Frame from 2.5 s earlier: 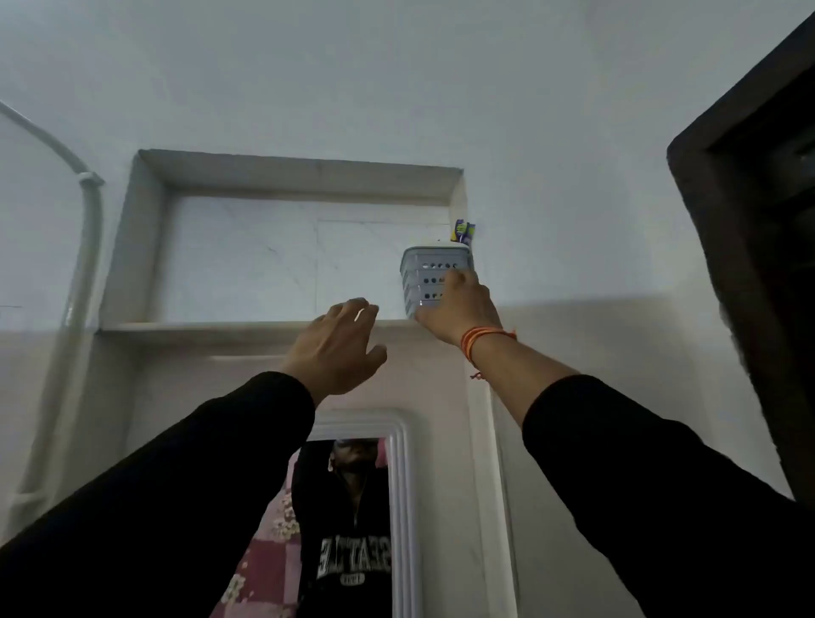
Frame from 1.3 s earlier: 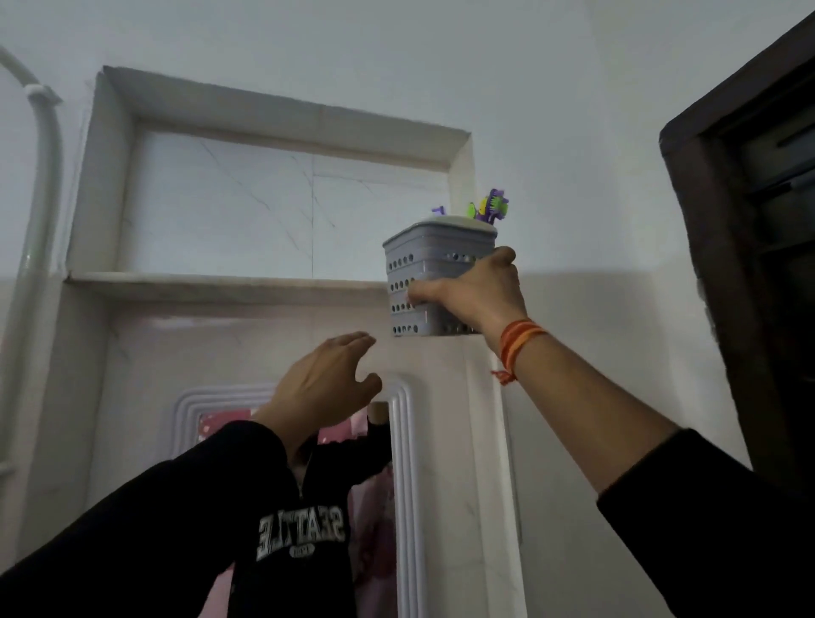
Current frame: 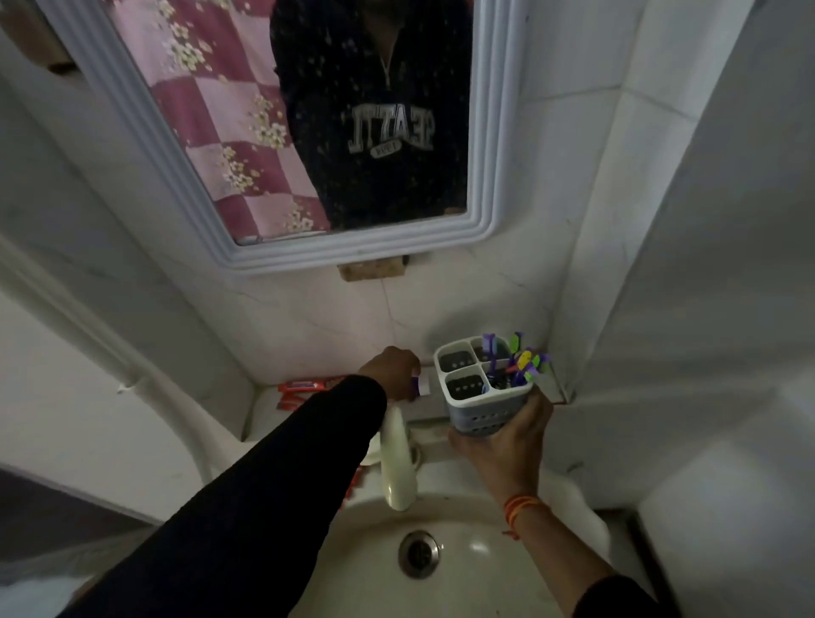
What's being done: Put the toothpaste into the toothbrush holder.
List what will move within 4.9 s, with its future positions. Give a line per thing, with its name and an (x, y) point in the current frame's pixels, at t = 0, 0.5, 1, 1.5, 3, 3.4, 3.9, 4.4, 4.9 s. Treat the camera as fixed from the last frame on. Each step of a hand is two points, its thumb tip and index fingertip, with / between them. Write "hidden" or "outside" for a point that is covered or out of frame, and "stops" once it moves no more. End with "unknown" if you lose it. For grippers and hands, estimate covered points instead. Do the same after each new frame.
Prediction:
gray toothbrush holder with brushes: (484, 386) (484, 408) (469, 435) (473, 443) (476, 435) stops
toothpaste tube with white cap: (415, 385) (423, 379) (471, 348) (486, 408) hidden hidden hidden hidden hidden
small red toothpaste tube: (295, 401) (295, 401) hidden hidden (395, 375) (482, 406) stops
large red Closeup toothpaste tube: hidden hidden (337, 479) (337, 479) (337, 479) (337, 479) (337, 479) (346, 440) (349, 416)
left hand: (412, 397)/(412, 376) (418, 397)/(420, 371) (467, 364)/(481, 328) (481, 411)/(495, 393) (394, 378)/(406, 353) (471, 399)/(477, 384) (445, 369)/(451, 365) (371, 423)/(352, 414) (367, 399)/(359, 398)
right hand: (450, 436)/(521, 382) (446, 460)/(523, 408) (433, 494)/(510, 428) (447, 492)/(495, 439) (460, 496)/(486, 455) (460, 498)/(490, 449) (459, 490)/(491, 441) (463, 495)/(483, 455) (462, 496)/(485, 456)

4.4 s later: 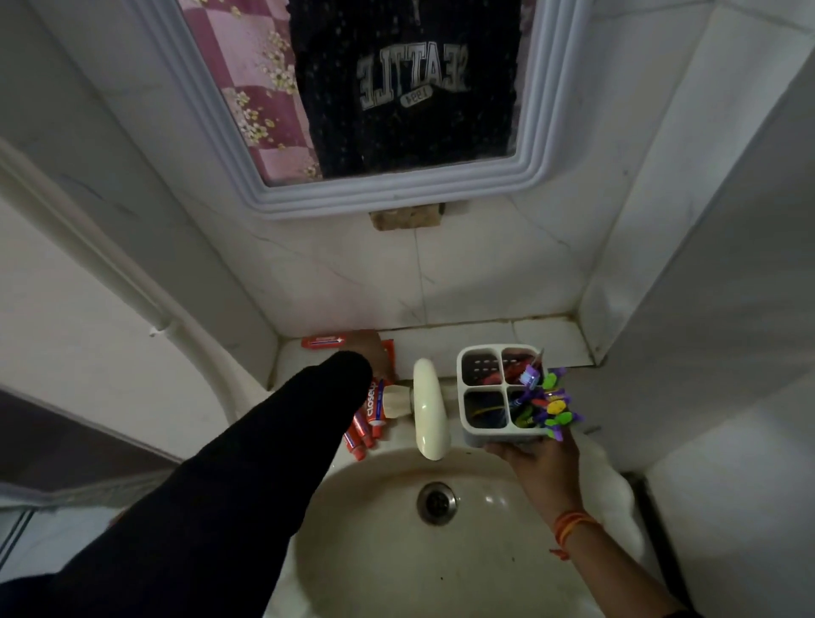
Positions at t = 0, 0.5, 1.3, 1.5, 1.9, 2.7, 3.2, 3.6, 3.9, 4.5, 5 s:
large red Closeup toothpaste tube: (378, 391) (383, 367) (495, 397) (496, 394) (488, 374) (478, 370) (485, 379) (484, 388) (478, 384) (469, 378) (469, 377)
small red toothpaste tube: (326, 342) (326, 342) (326, 342) (326, 342) (326, 342) (382, 322) (496, 332) (495, 375) (488, 367) stops
small red toothpaste tube: (363, 429) (363, 429) (363, 429) (363, 429) (363, 429) (363, 429) (363, 429) (363, 429) (363, 429) (353, 428) (370, 408)
left hand: (395, 379)/(377, 369) (393, 355)/(384, 354) (467, 363)/(483, 355) (459, 356)/(484, 354) (367, 332)/(383, 328) (385, 334)/(381, 315) (502, 312)/(492, 303) (498, 353)/(493, 351) (462, 329)/(460, 339) (351, 387)/(337, 381) (385, 381)/(366, 386)

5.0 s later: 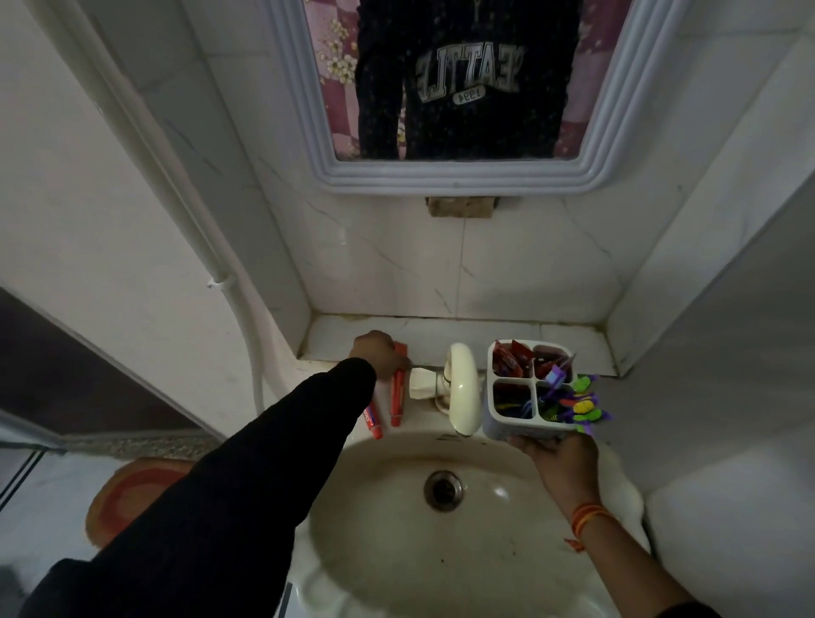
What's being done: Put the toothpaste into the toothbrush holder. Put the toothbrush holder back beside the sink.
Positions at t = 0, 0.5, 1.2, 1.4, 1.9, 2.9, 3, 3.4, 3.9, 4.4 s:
gray toothbrush holder with brushes: (530, 389) (527, 391) (525, 390) (526, 389) (528, 389) (525, 398) (524, 399) (523, 395) (525, 393) (573, 340)
large red Closeup toothpaste tube: (507, 361) (504, 359) (502, 356) (502, 357) (503, 358) hidden hidden hidden (502, 361) (552, 300)
small red toothpaste tube: (399, 384) (503, 307) (516, 408) (515, 408) (514, 410) (516, 410) (516, 410) (517, 410) (519, 410) (572, 336)
small red toothpaste tube: (372, 418) (372, 418) (372, 418) (372, 418) (375, 414) (550, 379) (551, 378) (528, 401) (516, 400) (568, 331)
left hand: (412, 363)/(393, 365) (495, 281)/(498, 270) (483, 343)/(490, 337) (404, 354)/(397, 358) (377, 392)/(353, 364) (555, 351)/(554, 345) (550, 351)/(552, 347) (516, 380)/(514, 372) (541, 326)/(508, 353) (565, 270)/(570, 301)
right hand: (509, 443)/(528, 420) (509, 443)/(532, 410) (508, 440)/(530, 410) (509, 440)/(532, 408) (508, 445)/(529, 412) (507, 443)/(535, 406) (506, 443)/(536, 407) (509, 440)/(538, 404) (509, 440)/(533, 405) (576, 384)/(599, 350)

